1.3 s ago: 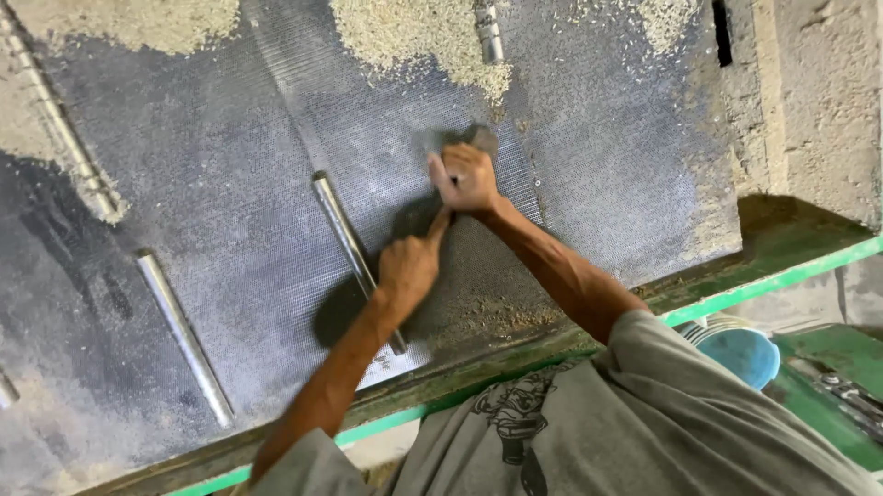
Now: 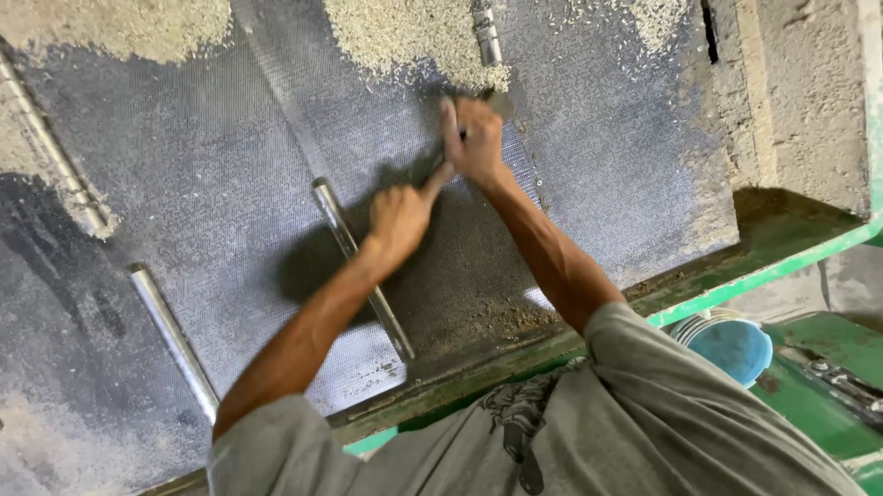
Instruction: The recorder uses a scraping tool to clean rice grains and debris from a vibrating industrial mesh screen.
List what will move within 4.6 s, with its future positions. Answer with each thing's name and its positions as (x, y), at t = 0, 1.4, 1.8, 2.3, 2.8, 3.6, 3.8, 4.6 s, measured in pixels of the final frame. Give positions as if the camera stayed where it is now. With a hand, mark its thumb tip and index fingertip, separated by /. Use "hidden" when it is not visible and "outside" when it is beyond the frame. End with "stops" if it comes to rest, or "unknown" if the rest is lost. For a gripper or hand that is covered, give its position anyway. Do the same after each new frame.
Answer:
flat metal scraper blade: (450, 164) (468, 144) (428, 167) (410, 184) (434, 160) (445, 150) (464, 124) (450, 166)
left hand: (407, 195)/(443, 158) (432, 175)/(469, 138) (392, 197)/(434, 157) (376, 210)/(419, 176) (399, 196)/(440, 158) (413, 186)/(448, 149) (432, 152)/(472, 115) (419, 205)/(455, 167)
right hand: (448, 106)/(451, 132) (471, 78)/(478, 108) (433, 95)/(444, 138) (418, 123)/(418, 157) (448, 95)/(447, 134) (461, 84)/(456, 118) (480, 40)/(483, 80) (462, 102)/(463, 139)

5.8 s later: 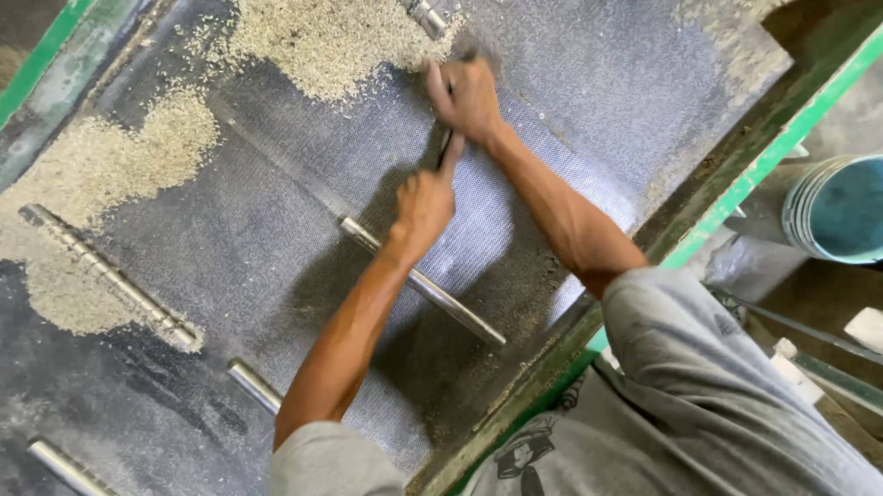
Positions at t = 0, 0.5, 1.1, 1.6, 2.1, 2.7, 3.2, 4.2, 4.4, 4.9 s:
flat metal scraper blade: (451, 135) (448, 92) (449, 94) (427, 123) (402, 153) (426, 171) (434, 139) (428, 133) (429, 90) (420, 142)
left hand: (440, 185)/(455, 130) (435, 146)/(458, 88) (428, 143)/(454, 90) (400, 163)/(431, 110) (379, 198)/(409, 144) (409, 218)/(432, 166) (422, 191)/(435, 131) (407, 185)/(429, 128) (413, 141)/(434, 81) (408, 193)/(423, 135)
right hand: (427, 65)/(444, 101) (439, 16)/(453, 57) (441, 21)/(450, 63) (420, 44)/(427, 80) (391, 87)/(406, 125) (416, 103)/(433, 140) (410, 73)/(429, 108) (411, 62)/(426, 99) (410, 11)/(429, 52) (396, 77)/(418, 112)

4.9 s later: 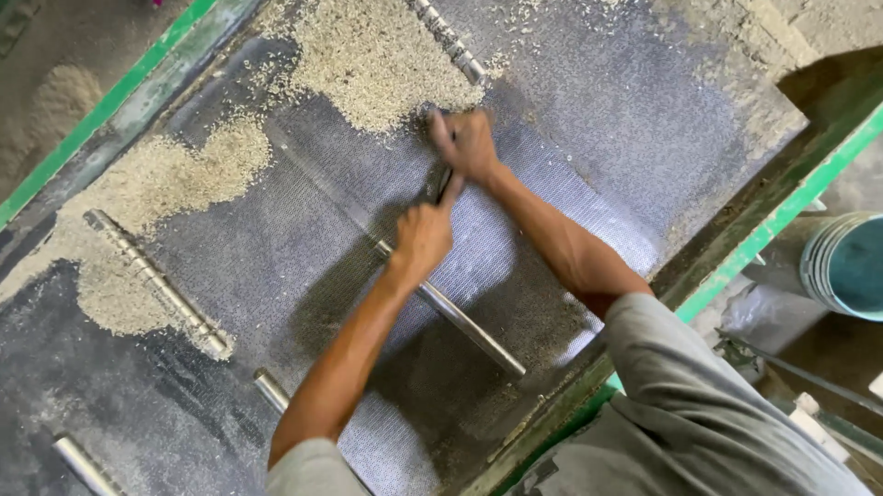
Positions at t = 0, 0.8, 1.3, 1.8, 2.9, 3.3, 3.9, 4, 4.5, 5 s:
flat metal scraper blade: (451, 175) (458, 132) (467, 157) (491, 141) (509, 131) (528, 188) (533, 154) (535, 196) (525, 151) (519, 89)
left hand: (436, 221)/(455, 168) (433, 175)/(464, 124) (447, 202)/(472, 154) (482, 186)/(492, 131) (511, 178)/(508, 118) (521, 244)/(528, 182) (529, 208)/(533, 145) (523, 244)/(535, 184) (518, 207)/(526, 150) (511, 136)/(519, 78)
right hand: (434, 115)/(452, 147) (455, 61)/(462, 97) (460, 94)/(469, 127) (484, 70)/(495, 111) (495, 55)/(505, 87) (517, 122)/(533, 156) (524, 84)/(538, 116) (526, 127)/(543, 162) (512, 80)/(527, 117) (506, 10)/(516, 48)

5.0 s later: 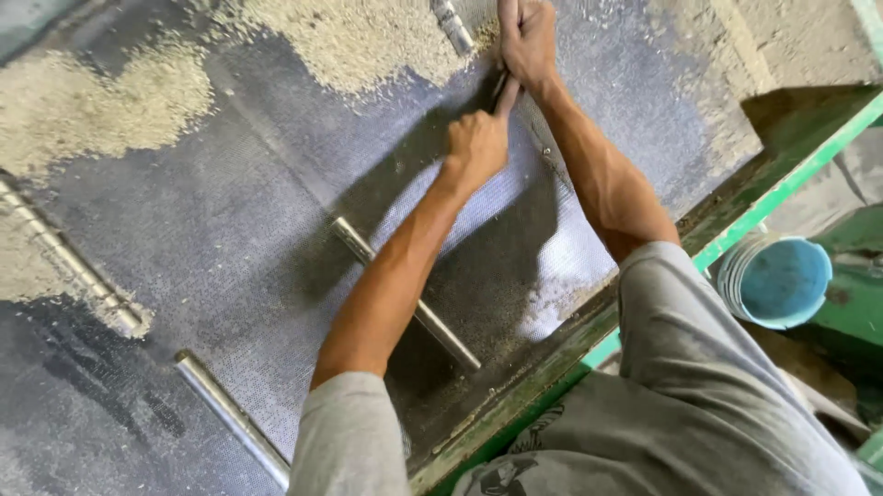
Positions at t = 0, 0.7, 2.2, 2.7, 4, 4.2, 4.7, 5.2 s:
flat metal scraper blade: (508, 84) (516, 88) (485, 190) (494, 162) (469, 108) (452, 123) (445, 116) (388, 190)
left hand: (491, 132)/(509, 71) (493, 140)/(520, 78) (464, 245)/(483, 188) (481, 209)/(488, 152) (440, 174)/(458, 110) (419, 181)/(448, 124) (407, 168)/(435, 107) (348, 217)/(390, 184)
right hand: outside/(511, 39) outside/(524, 45) (485, 147)/(496, 108) (496, 139)/(511, 99) (585, 160)/(592, 125) (600, 162)/(601, 130) (556, 157)/(554, 130) (392, 157)/(415, 179)

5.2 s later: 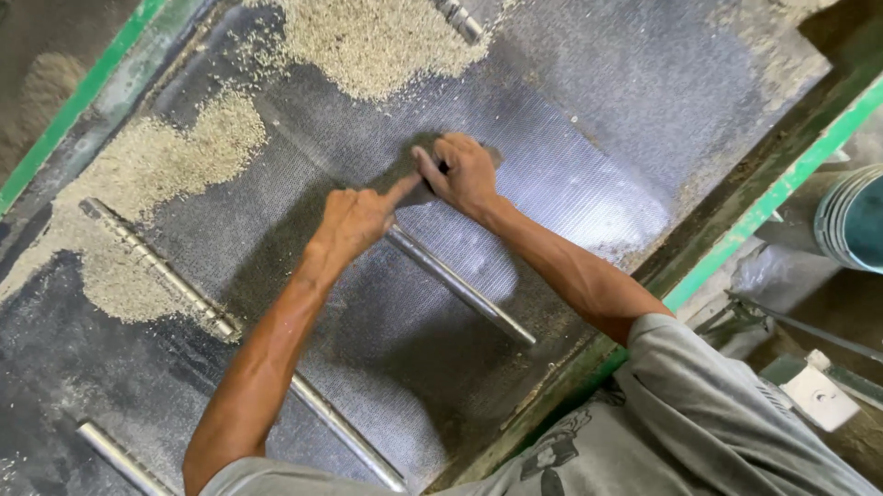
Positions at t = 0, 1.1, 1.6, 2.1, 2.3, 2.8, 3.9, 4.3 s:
flat metal scraper blade: (419, 186) (390, 139) (472, 108) (405, 161) (454, 137) (512, 248) (527, 225) (471, 172)
left hand: (388, 217)/(421, 180) (381, 169)/(382, 123) (465, 136)/(468, 89) (407, 187)/(408, 145) (457, 167)/(458, 122) (541, 277)/(493, 249) (555, 236)/(512, 220) (498, 188)/(458, 174)
right hand: (418, 154)/(444, 171) (378, 83)/(393, 112) (472, 45)/(484, 76) (400, 113)/(413, 131) (452, 78)/(469, 104) (463, 241)/(488, 232) (471, 204)/(501, 205) (417, 154)/(446, 153)

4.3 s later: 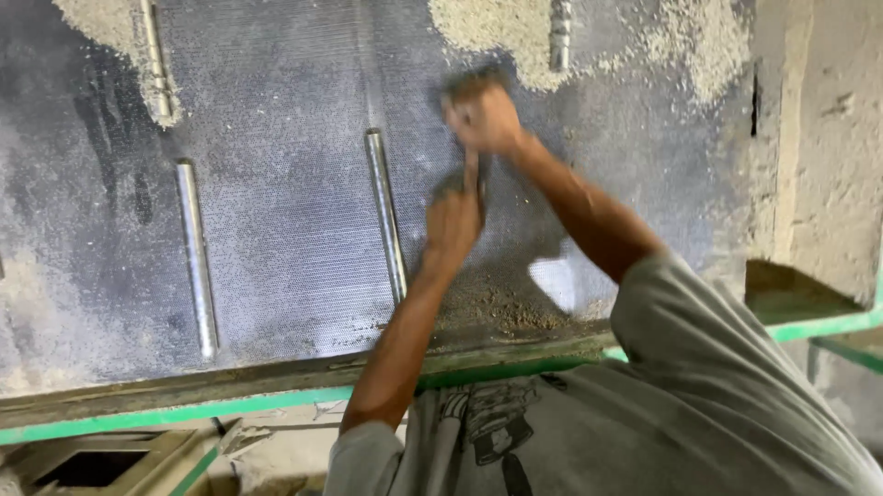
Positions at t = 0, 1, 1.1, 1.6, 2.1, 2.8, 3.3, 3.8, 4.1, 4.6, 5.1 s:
flat metal scraper blade: (473, 160) (448, 185) (424, 125) (464, 224) (489, 204) (467, 218) (522, 246) (465, 110) (540, 194) (514, 155) (482, 142)
left hand: (481, 188)/(463, 152) (464, 230)/(438, 192) (436, 161)/(411, 125) (481, 249)/(454, 215) (497, 252)/(481, 213) (476, 261)/(451, 232) (506, 287)/(514, 241) (474, 141)/(463, 97) (532, 229)/(535, 190) (515, 196)/(509, 148) (475, 183)/(476, 128)
right hand: (446, 109)/(467, 129) (407, 146)/(434, 156) (388, 91)/(408, 96) (438, 186)/(451, 200) (551, 163)/(544, 161) (626, 134)/(593, 160) (495, 219)/(520, 226) (433, 58)/(465, 79) (520, 145)/(544, 172) (497, 105)/(521, 127) (462, 92)/(483, 116)

